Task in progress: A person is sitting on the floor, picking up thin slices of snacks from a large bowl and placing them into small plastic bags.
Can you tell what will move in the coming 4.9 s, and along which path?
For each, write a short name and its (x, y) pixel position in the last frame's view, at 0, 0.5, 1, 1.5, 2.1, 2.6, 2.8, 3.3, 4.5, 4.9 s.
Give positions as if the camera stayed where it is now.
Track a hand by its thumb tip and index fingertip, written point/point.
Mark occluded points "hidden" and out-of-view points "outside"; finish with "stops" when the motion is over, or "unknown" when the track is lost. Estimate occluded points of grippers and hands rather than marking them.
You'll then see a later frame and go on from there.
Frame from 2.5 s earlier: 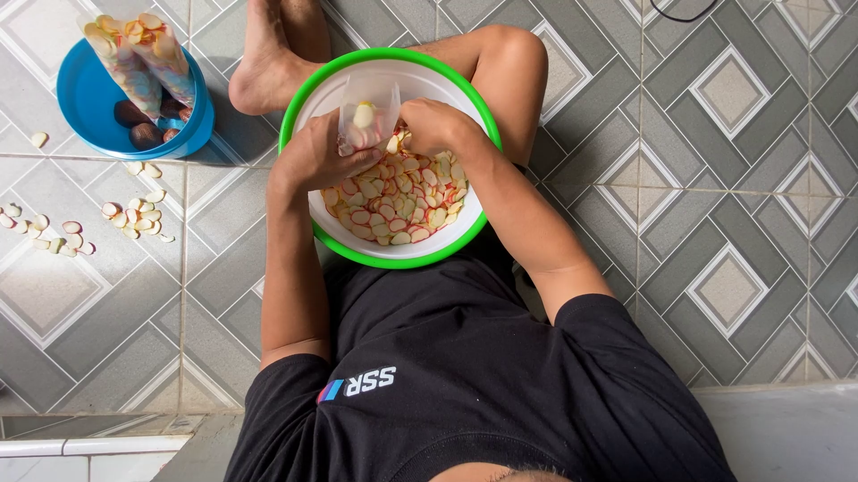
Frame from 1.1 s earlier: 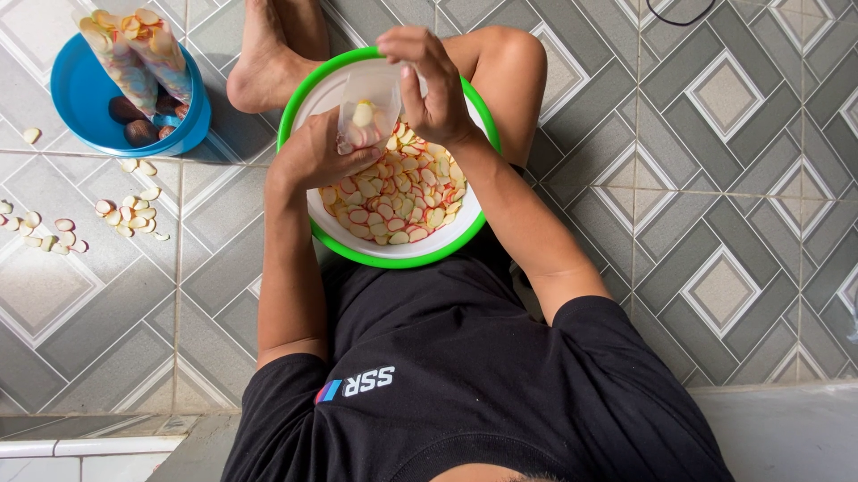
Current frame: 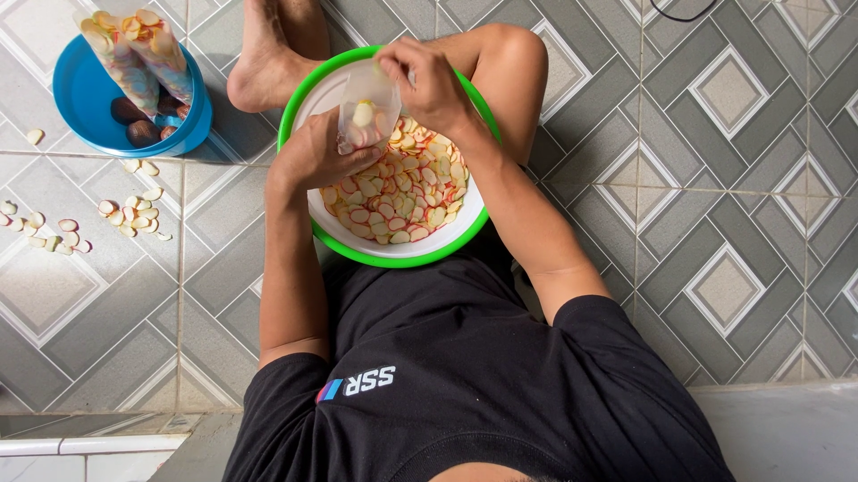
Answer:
right hand: (385, 65)/(379, 67) (396, 63)/(381, 44) (409, 143)/(411, 145) (390, 59)/(383, 39) (416, 148)/(401, 131) (403, 116)/(410, 113) (381, 69)/(372, 68) (401, 72)/(382, 71) (411, 130)/(417, 132) (409, 124)/(407, 128)

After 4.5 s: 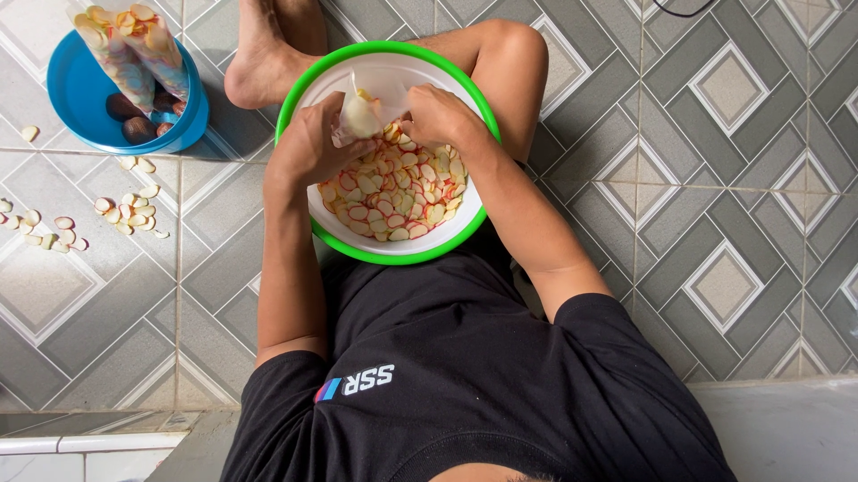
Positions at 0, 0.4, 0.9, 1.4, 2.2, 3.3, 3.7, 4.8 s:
left hand: (366, 148)/(345, 124) (366, 138)/(350, 121) (368, 147)/(358, 109) (366, 153)/(348, 117) (370, 154)/(349, 111) (362, 157)/(355, 110) (367, 160)/(351, 122) (363, 158)/(354, 113)
right hand: (412, 127)/(418, 129) (411, 120)/(409, 125) (396, 87)/(371, 70) (391, 95)/(379, 98) (406, 137)/(412, 138) (408, 109)/(407, 98) (415, 138)/(411, 137) (401, 60)/(387, 41)

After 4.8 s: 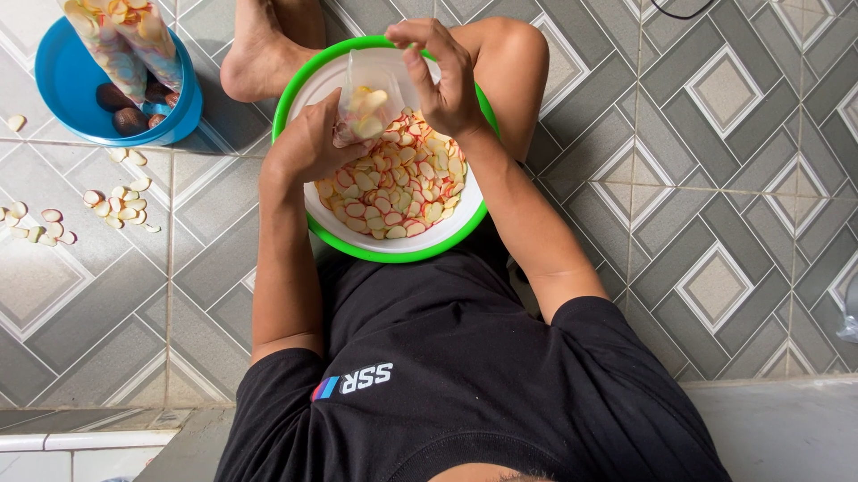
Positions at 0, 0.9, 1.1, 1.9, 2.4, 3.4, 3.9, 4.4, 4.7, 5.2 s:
right hand: (403, 53)/(390, 33) (411, 139)/(409, 138) (408, 139)/(418, 140) (406, 89)/(394, 83) (404, 88)/(390, 85) (411, 107)/(394, 90) (404, 135)/(410, 137) (391, 72)/(383, 66) (387, 73)/(389, 66) (411, 158)/(393, 131)

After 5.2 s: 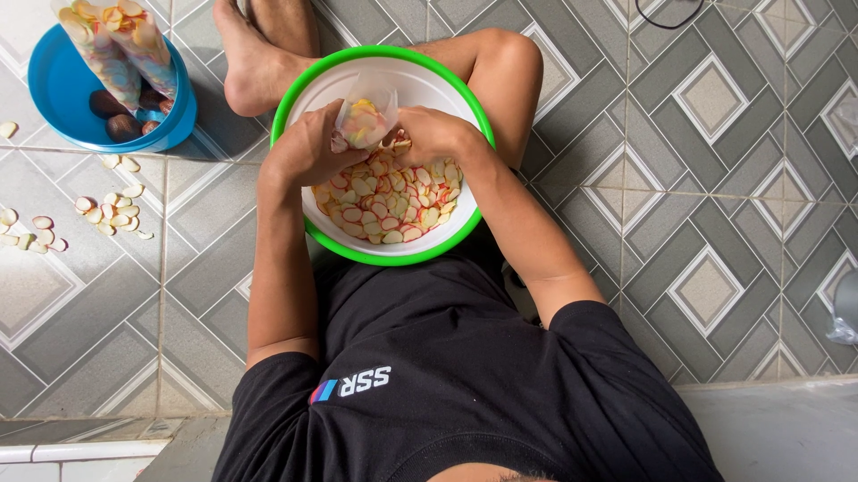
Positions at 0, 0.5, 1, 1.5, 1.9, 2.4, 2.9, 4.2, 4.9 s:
right hand: (405, 166)/(387, 140) (414, 124)/(403, 124) (407, 91)/(375, 76) (409, 146)/(399, 132) (404, 130)/(397, 128) (381, 86)/(380, 68) (383, 90)/(383, 80) (408, 136)/(403, 141) (397, 102)/(380, 76)

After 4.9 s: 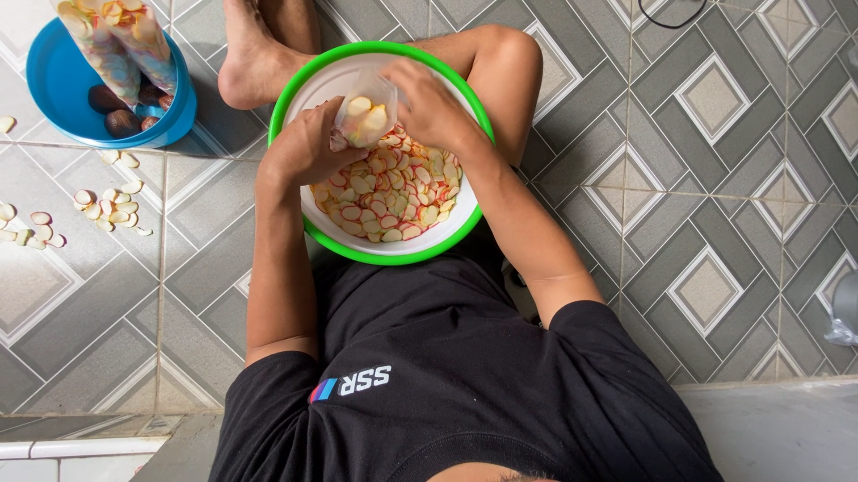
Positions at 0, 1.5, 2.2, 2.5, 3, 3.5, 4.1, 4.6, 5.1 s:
left hand: (358, 157)/(344, 114) (358, 156)/(344, 123) (366, 159)/(339, 132) (366, 161)/(340, 132) (358, 159)/(344, 121) (358, 160)/(345, 119) (367, 159)/(343, 132) (360, 159)/(345, 117) (361, 160)/(343, 120)
right hand: (397, 101)/(380, 74) (379, 95)/(375, 86) (412, 143)/(400, 140) (412, 137)/(407, 143) (400, 63)/(396, 49) (405, 76)/(382, 43) (415, 148)/(406, 148) (392, 82)/(382, 75) (380, 92)/(385, 82)

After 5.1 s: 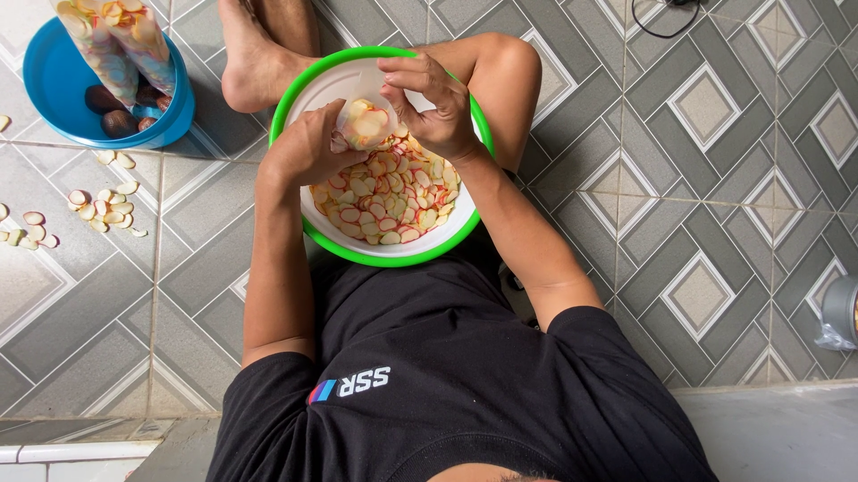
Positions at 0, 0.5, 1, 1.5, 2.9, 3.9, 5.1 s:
right hand: (379, 92)/(385, 82) (405, 66)/(398, 32) (409, 153)/(401, 145) (398, 116)/(393, 115) (403, 151)/(398, 146) (383, 86)/(381, 79) (403, 94)/(392, 49)

